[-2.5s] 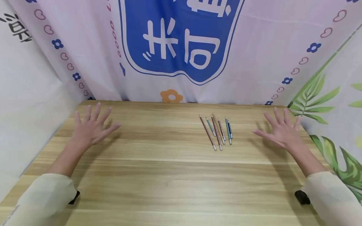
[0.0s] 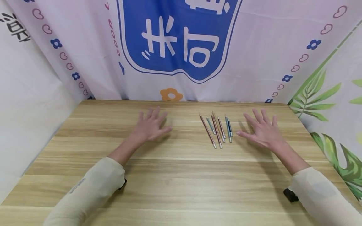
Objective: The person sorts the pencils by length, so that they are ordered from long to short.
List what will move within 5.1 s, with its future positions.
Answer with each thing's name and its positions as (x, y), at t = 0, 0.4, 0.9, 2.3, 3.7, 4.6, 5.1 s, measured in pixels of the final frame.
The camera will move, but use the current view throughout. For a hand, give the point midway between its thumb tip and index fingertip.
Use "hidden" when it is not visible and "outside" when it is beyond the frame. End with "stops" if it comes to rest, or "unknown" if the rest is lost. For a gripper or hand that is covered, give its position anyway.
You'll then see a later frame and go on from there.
long red striped pencil: (208, 131) (208, 131) (208, 131) (208, 131) (197, 128) (187, 125) (185, 125)
right hand: (237, 122) (235, 123) (232, 123) (228, 125) (222, 129) (218, 134) (216, 137)

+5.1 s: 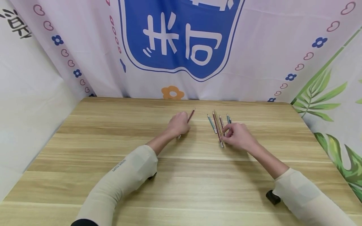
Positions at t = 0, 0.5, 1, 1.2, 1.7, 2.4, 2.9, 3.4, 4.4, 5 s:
long red striped pencil: (187, 124) (183, 124) (177, 124) (174, 123) (166, 123) (160, 123) (157, 123) (151, 123) (139, 123) (132, 124)
long red striped pencil: (218, 129) (218, 129) (217, 129) (217, 129) (217, 129) (217, 129) (219, 128) (218, 123) (213, 122) (214, 118)
left hand: (182, 126) (178, 126) (173, 127) (170, 126) (162, 124) (156, 123) (153, 123) (147, 123) (135, 123) (129, 125)
right hand: (217, 136) (215, 140) (213, 141) (213, 141) (215, 142) (216, 141) (217, 137) (216, 132) (212, 131) (211, 131)

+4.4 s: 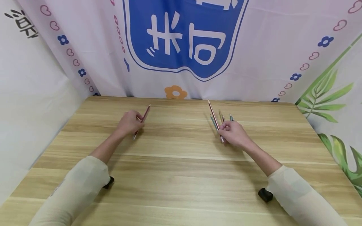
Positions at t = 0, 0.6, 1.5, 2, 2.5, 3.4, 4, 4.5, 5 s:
long red striped pencil: (142, 122) (135, 123) (125, 128) (122, 131) stops
long red striped pencil: (216, 122) (217, 118) (211, 120) (209, 120) (205, 119) (199, 119) (195, 119) (189, 121) (182, 122)
left hand: (138, 122) (133, 124) (123, 127) (120, 129) (119, 130) (121, 125) stops
right hand: (214, 131) (213, 131) (209, 131) (206, 131) (203, 131) (197, 130) (193, 130) (187, 132) (181, 133)

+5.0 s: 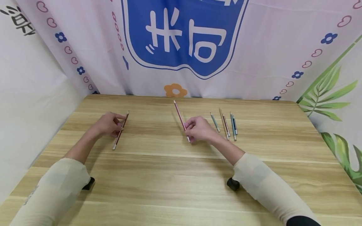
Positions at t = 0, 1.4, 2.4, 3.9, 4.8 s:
long red striped pencil: (182, 121) (168, 125) (160, 126) (143, 130) (138, 130)
right hand: (180, 131) (167, 133) (157, 132) (140, 135) (133, 134)

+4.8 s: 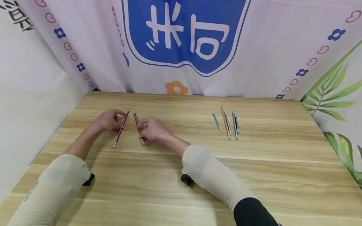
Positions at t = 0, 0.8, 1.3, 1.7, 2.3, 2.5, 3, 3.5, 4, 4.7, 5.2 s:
right hand: (134, 132) (132, 131) (130, 131) (128, 132) (127, 132) (126, 132) (123, 134) (123, 134) (122, 133) (123, 133) (130, 132)

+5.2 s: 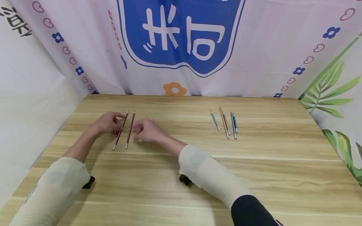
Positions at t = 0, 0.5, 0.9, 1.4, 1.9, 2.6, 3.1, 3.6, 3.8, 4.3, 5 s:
left hand: (119, 123) (120, 123) (120, 121) (126, 117) (141, 115) (156, 116) (170, 117) (181, 119) (186, 121) (199, 126) (216, 130)
right hand: (129, 133) (141, 130) (149, 129) (159, 127) (169, 125) (181, 123) (191, 124) (202, 121) (205, 121) (213, 120) (223, 120)

